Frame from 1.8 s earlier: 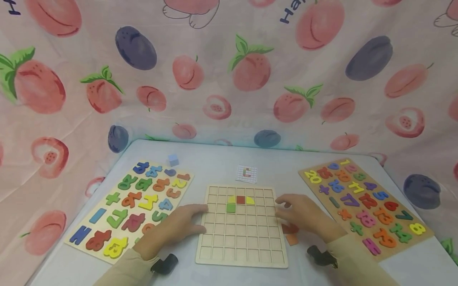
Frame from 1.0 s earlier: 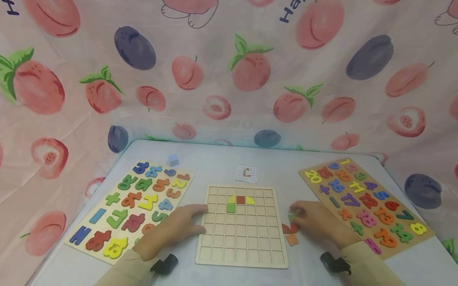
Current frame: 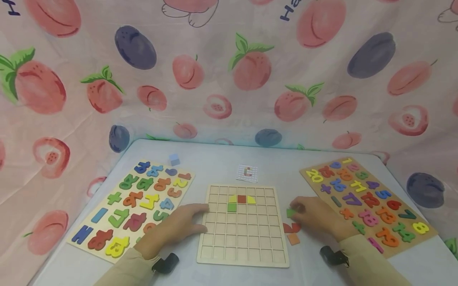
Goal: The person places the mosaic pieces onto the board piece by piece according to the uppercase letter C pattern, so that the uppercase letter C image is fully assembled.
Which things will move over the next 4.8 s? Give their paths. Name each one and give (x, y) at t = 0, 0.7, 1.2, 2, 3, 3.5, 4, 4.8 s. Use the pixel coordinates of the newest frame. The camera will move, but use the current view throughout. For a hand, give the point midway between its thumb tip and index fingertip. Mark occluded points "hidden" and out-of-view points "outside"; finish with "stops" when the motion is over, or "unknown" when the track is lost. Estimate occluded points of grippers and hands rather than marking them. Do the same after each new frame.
green square tile: (291, 213) (291, 212) (284, 208) (259, 212) (238, 215) (235, 216) stops
right hand: (291, 211) (292, 211) (286, 208) (261, 211) (240, 214) (236, 217) stops

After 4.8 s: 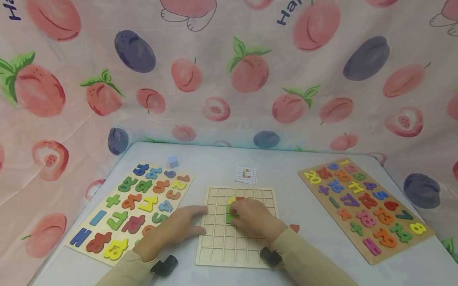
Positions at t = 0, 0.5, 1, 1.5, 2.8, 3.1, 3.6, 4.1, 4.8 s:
red quarter-circle tile: (295, 228) (295, 228) (295, 228) (295, 228) (295, 228) (293, 227) (294, 226) (290, 220) (289, 218)
right hand: (233, 218) (232, 219) (237, 216) (246, 214) (286, 220) (289, 221) (291, 222) (288, 219) (289, 217)

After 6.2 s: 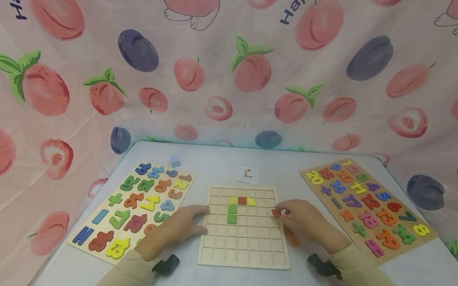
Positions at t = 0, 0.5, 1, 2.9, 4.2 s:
red quarter-circle tile: (276, 213) (260, 214) (246, 219) (231, 228) (232, 229)
right hand: (276, 214) (260, 216) (246, 220) (233, 229) (243, 219)

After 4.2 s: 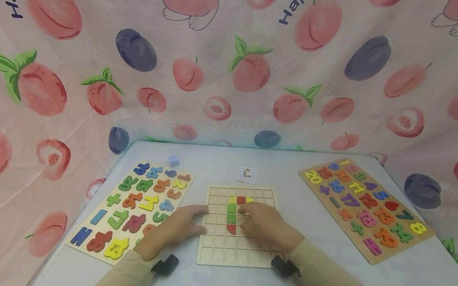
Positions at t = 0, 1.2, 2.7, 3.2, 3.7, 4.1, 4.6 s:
orange square tile: (292, 241) (292, 241) (294, 233) (294, 231) (292, 230) (284, 227) (265, 226)
right hand: (242, 218) (287, 221) (293, 230) (292, 229) (289, 228) (283, 225) (263, 225)

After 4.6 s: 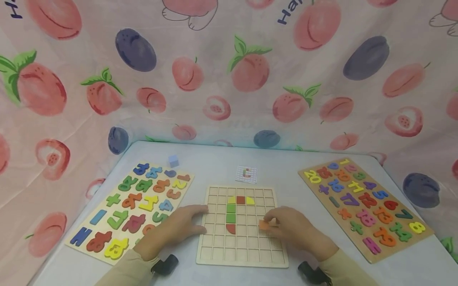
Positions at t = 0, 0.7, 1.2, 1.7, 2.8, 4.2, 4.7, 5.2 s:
orange square tile: (264, 226) (245, 225) (241, 227) stops
right hand: (263, 225) (246, 224) (245, 225) (243, 227) (244, 227) (285, 219) stops

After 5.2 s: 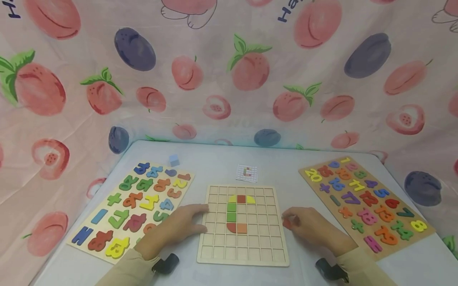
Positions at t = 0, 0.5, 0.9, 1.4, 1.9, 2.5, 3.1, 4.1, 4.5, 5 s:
red quarter-circle tile: (286, 223) (286, 224) (285, 223) (285, 220) (282, 216) (263, 220) (255, 226) stops
right hand: (286, 221) (287, 221) (283, 223) (283, 220) (279, 216) (261, 220) (253, 225) stops

